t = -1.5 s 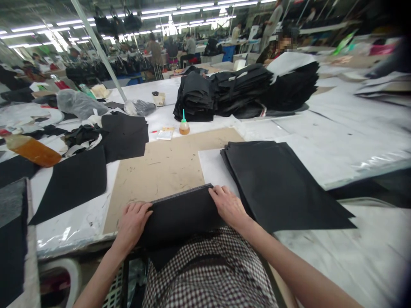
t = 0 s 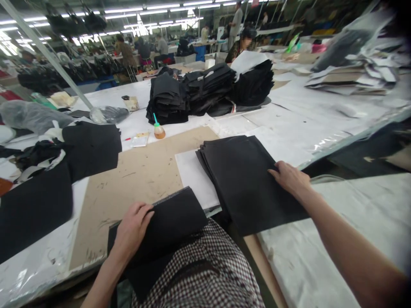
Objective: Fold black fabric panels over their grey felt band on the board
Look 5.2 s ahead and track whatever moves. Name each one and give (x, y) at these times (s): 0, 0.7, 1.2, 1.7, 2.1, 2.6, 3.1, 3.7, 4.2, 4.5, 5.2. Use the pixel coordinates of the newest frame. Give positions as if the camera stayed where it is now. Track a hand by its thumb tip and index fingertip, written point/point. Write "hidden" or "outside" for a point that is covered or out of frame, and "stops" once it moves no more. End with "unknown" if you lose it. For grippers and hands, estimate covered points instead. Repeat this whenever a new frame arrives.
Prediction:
left hand: (151, 213)/(152, 207) (174, 200)/(175, 199) (173, 201)/(176, 200) (174, 208)/(179, 207) (172, 208)/(175, 209) (170, 208)/(168, 189) (100, 233)/(98, 219) (175, 210)/(172, 199) (171, 201)/(172, 197) (170, 199)/(173, 195) (169, 203)/(176, 197)
right hand: (271, 169)/(274, 166) (185, 191)/(184, 191) (182, 186)/(181, 185) (182, 189)/(178, 187) (182, 176)/(180, 179) (184, 202)/(180, 190) (182, 200)/(180, 194) (184, 206)/(178, 195) (186, 190)/(184, 192) (187, 189)/(183, 191) (189, 194)/(187, 194)

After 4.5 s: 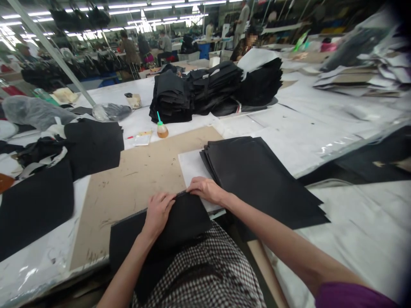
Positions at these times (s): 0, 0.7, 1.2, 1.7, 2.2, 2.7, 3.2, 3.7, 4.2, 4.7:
left hand: (173, 201)/(176, 196) (172, 204)/(179, 199) (172, 205)/(179, 199) (167, 207)/(173, 200) (158, 212)/(165, 205) (142, 220)/(149, 211) (132, 226)/(142, 215) (117, 233)/(128, 222) (111, 235)/(121, 224) (105, 240)/(114, 229)
right hand: (191, 191)/(187, 193) (193, 196)/(190, 196) (190, 200)/(192, 197) (188, 206)/(177, 197) (181, 209)/(170, 201) (168, 216)/(157, 207) (155, 219)/(147, 211) (147, 225)/(134, 217) (131, 231)/(123, 222) (128, 234)/(116, 225)

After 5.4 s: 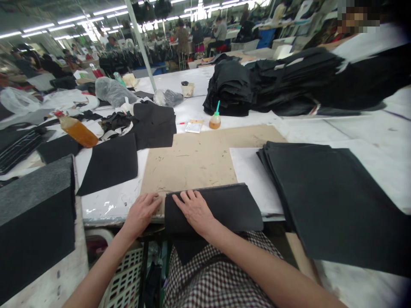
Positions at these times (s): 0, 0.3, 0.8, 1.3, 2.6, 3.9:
black fabric panel: (213, 212) (212, 212) (210, 215) (281, 214) (344, 206) (344, 206)
black fabric panel: hidden hidden hidden (196, 233) (218, 219) (215, 219)
left hand: (156, 205)/(165, 200) (176, 204)/(179, 196) (182, 214)/(182, 214) (188, 208)/(188, 199) (228, 189)/(228, 181) (228, 190)/(236, 188)
right hand: (185, 204)/(174, 195) (194, 205)/(187, 195) (226, 202)/(227, 193) (347, 179)/(334, 188) (247, 188)/(244, 183) (256, 192)/(253, 191)

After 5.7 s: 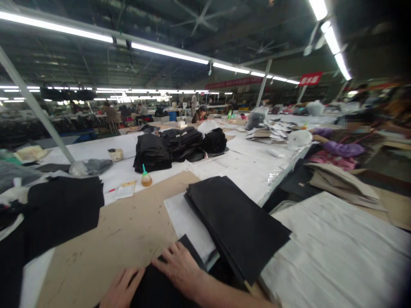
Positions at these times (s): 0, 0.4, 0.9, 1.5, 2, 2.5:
black fabric panel: (164, 287) outside outside outside outside outside
left hand: (129, 281)/(146, 265) (136, 280)/(144, 266) outside/(116, 292) outside/(102, 303) outside outside/(99, 304)
right hand: (166, 267)/(156, 256) (155, 270)/(147, 263) (149, 279)/(130, 275) (121, 305)/(111, 294) (118, 307)/(99, 302) (118, 307)/(105, 301)

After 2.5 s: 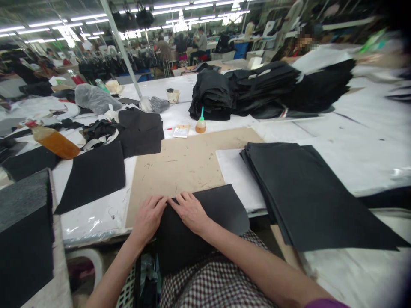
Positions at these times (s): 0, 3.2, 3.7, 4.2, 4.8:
black fabric panel: (199, 224) hidden (250, 144) hidden hidden
left hand: (161, 207)/(165, 200) (246, 209)/(227, 190) unknown

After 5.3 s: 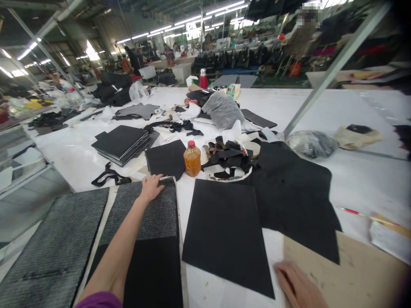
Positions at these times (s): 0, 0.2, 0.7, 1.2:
stack of black panels with grey felt bands: (145, 248) (144, 250) (132, 260) (134, 265)
left hand: (163, 185)/(163, 178) (157, 190)/(158, 186) (119, 217)/(122, 211) (102, 227)/(109, 220)
right hand: (278, 278)/(274, 269) (278, 278)/(275, 272) (184, 267)/(186, 225) (159, 243)/(156, 238)

